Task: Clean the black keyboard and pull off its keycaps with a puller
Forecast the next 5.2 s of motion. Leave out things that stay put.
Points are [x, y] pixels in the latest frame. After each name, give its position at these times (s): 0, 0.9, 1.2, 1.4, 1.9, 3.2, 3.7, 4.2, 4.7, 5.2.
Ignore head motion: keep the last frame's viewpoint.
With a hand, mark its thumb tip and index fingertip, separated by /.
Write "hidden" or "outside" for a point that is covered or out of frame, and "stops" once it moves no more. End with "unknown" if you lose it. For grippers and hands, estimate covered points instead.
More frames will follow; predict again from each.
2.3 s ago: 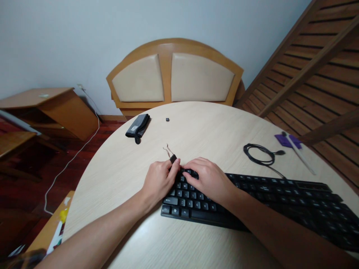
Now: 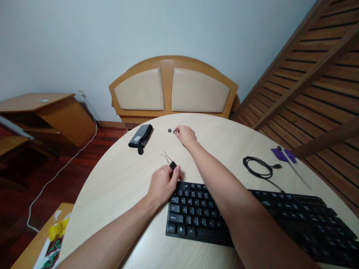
wire keycap puller with black handle: [173, 165] [173, 166] [173, 166] [173, 166] [173, 166] [173, 165] [172, 165] [177, 172] stops
left hand: [179, 167]/[180, 179] [179, 168]/[180, 180] [179, 167]/[181, 180] [179, 167]/[181, 180] [179, 167]/[180, 179] [179, 166]/[180, 179] [177, 168]/[180, 177] [183, 176]/[183, 181] [185, 179]/[182, 187] [185, 176]/[184, 184]
right hand: [176, 133]/[175, 131] [173, 132]/[172, 130] [173, 132]/[172, 130] [173, 132]/[172, 130] [173, 132]/[172, 130] [179, 147]/[178, 133] [197, 188]/[191, 185] stops

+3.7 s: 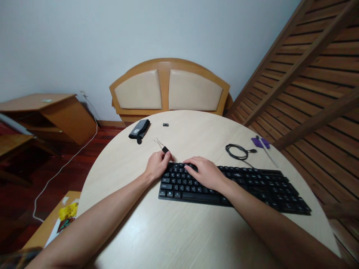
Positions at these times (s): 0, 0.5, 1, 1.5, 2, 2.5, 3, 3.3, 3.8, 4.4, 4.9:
wire keycap puller with black handle: [165, 150] [170, 155] [172, 156] [171, 155] [170, 153] [167, 153] stops
left hand: [170, 152]/[172, 161] [174, 157]/[175, 163] [176, 159]/[174, 167] [176, 157]/[176, 165] [176, 156]/[176, 163] [172, 155]/[173, 164] [171, 155]/[174, 158] [170, 156]/[172, 153] [172, 156]/[172, 156] [172, 157]/[172, 160] [173, 157]/[168, 167]
right hand: [186, 166]/[181, 165] [186, 167]/[181, 165] [186, 167]/[180, 165] [186, 168]/[180, 165] [185, 166]/[180, 165] [180, 161]/[181, 164] [181, 162]/[179, 163] [181, 167]/[179, 165] stops

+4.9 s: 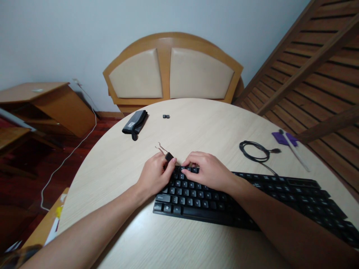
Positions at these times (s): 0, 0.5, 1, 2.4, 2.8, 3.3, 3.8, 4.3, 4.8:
left hand: [175, 159]/[168, 171] [173, 158]/[170, 169] [173, 157]/[171, 170] [171, 153]/[169, 169] [173, 156]/[168, 170] [172, 156]/[167, 169] [174, 156]/[173, 168] [176, 159]/[178, 168] [173, 156]/[180, 165]

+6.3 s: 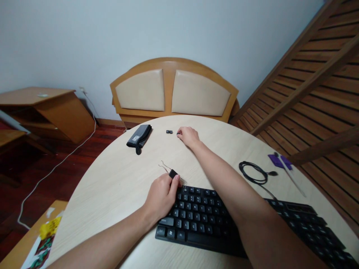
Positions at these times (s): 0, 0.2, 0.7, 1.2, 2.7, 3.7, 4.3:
black keycap: hidden hidden hidden hidden hidden [191, 181] [191, 145]
right hand: [179, 135]/[178, 134] [176, 133]/[175, 132] [174, 133]/[174, 131] [181, 142]/[181, 130] [185, 192]/[184, 188] [193, 185]/[189, 181] [193, 147]/[194, 147]

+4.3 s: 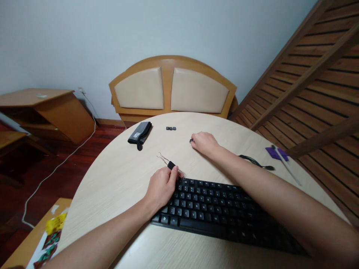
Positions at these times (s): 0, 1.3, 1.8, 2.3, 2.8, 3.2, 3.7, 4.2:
wire keycap puller with black handle: [171, 165] [172, 167] [172, 167] [172, 167] [172, 167] [172, 167] [172, 168] [179, 172]
black keycap: [191, 140] [177, 128] stops
left hand: [177, 166]/[182, 178] [178, 167]/[183, 178] [177, 167]/[182, 178] [177, 167]/[182, 178] [178, 167]/[182, 178] [178, 167]/[182, 178] [179, 168]/[180, 179] [185, 175]/[182, 180]
right hand: [193, 142]/[194, 142] [175, 130]/[175, 127] [176, 130]/[175, 126] [178, 130]/[177, 128] [177, 130]/[177, 127] [180, 133]/[180, 128] [193, 181]/[190, 174] [195, 181]/[188, 172]

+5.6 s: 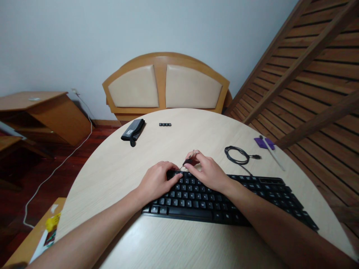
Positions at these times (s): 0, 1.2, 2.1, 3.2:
left hand: [180, 174]/[178, 172] [181, 181]/[178, 177] [182, 182]/[183, 179] [183, 181]/[185, 179]
right hand: [186, 165]/[186, 161] [179, 168]/[179, 164] [185, 166]/[184, 169] [186, 166]/[184, 167]

